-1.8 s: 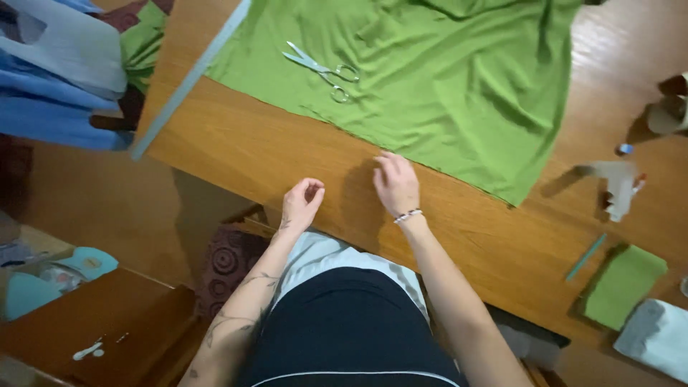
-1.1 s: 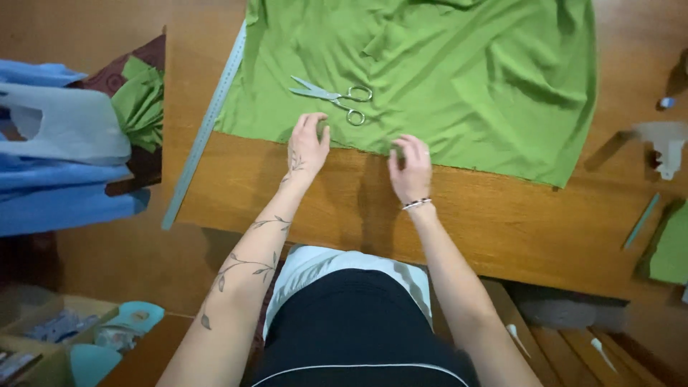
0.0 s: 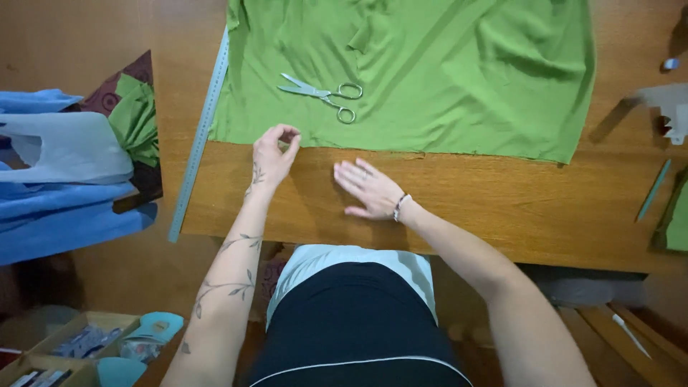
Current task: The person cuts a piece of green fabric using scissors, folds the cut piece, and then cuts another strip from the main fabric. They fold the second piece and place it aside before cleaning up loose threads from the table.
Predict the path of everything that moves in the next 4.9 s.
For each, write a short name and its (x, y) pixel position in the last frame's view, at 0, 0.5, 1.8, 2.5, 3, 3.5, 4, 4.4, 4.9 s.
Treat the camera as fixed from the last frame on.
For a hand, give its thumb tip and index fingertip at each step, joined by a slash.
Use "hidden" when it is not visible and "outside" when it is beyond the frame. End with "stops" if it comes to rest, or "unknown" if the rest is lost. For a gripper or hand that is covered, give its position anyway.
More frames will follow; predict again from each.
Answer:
left hand: (298, 139)/(298, 136) (282, 170)/(280, 165) (243, 197)/(242, 194) (241, 146)/(210, 121) (207, 266)/(200, 261) (215, 220)/(187, 212) (306, 196)/(267, 163) (413, 207)/(389, 161) (497, 221)/(487, 187)
right hand: (343, 208)/(333, 171) (316, 193)/(306, 152) (273, 190)/(253, 144) (300, 212)/(289, 166) (228, 199)/(199, 157) (246, 216)/(212, 178) (349, 203)/(352, 164) (445, 207)/(457, 168) (458, 181)/(465, 140)

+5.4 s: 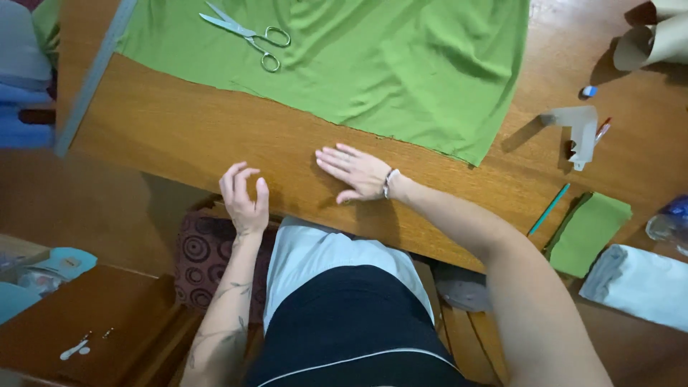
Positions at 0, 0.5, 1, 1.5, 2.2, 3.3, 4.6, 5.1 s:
clump of loose green threads: hidden (351, 195) (364, 183) (371, 186) (361, 194) (383, 193) (371, 192) (467, 223)
left hand: (260, 180)/(258, 173) (301, 177)/(297, 171) (316, 177)/(313, 171) (336, 173)/(333, 166) (334, 177)/(332, 171) (348, 179)/(345, 175) (335, 184)/(335, 179) (335, 190)/(308, 155)
right hand: (335, 201)/(317, 156) (359, 198)/(348, 151) (384, 197)/(380, 150) (386, 198)/(384, 149) (359, 208)/(351, 159) (434, 240)/(427, 198) (399, 237)/(388, 189) (400, 221)/(412, 178)

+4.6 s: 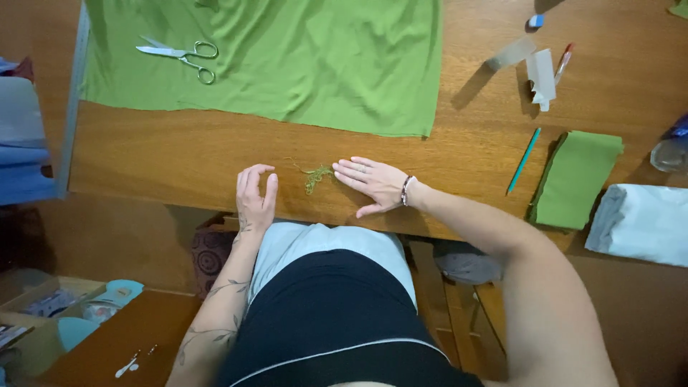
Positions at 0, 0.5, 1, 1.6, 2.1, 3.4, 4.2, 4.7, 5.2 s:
clump of loose green threads: (316, 177) (421, 190) (421, 190) (421, 190) (421, 190) hidden (348, 168) hidden hidden
left hand: (272, 176)/(273, 171) (284, 182)/(248, 154) (395, 207)/(388, 159) (432, 169)/(440, 131) (281, 166)/(281, 157) (350, 138)/(371, 148) (327, 124)/(381, 147) (422, 104)/(453, 125) (407, 143)/(418, 151)
right hand: (354, 217)/(333, 171) (350, 200)/(351, 155) (449, 189)/(481, 165) (464, 213)/(476, 205) (400, 208)/(400, 203) (394, 198)/(391, 189) (385, 175)/(389, 177) (425, 166)/(419, 160) outside

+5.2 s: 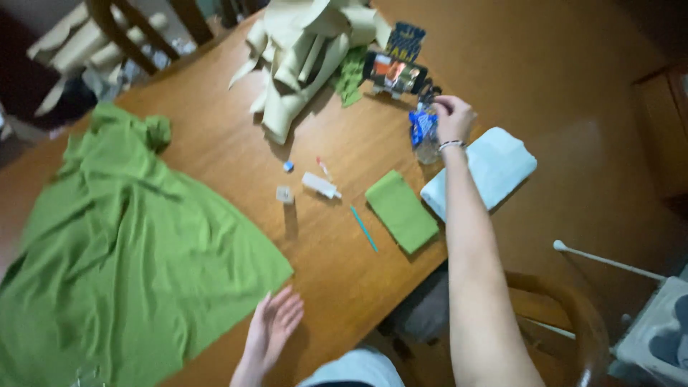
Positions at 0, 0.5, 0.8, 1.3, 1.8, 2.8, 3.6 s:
silver metal scissors: outside outside outside outside outside (95, 371) (251, 299)
left hand: (269, 295)/(289, 287) (229, 317)/(248, 311) (235, 318)/(251, 312) (232, 349)/(245, 343) outside outside outside
right hand: (435, 104)/(434, 100) (471, 97)/(472, 89) (441, 98)/(439, 104) (243, 293)/(238, 288) (206, 354)/(202, 351) (123, 361)/(112, 344) (257, 315)/(270, 306)

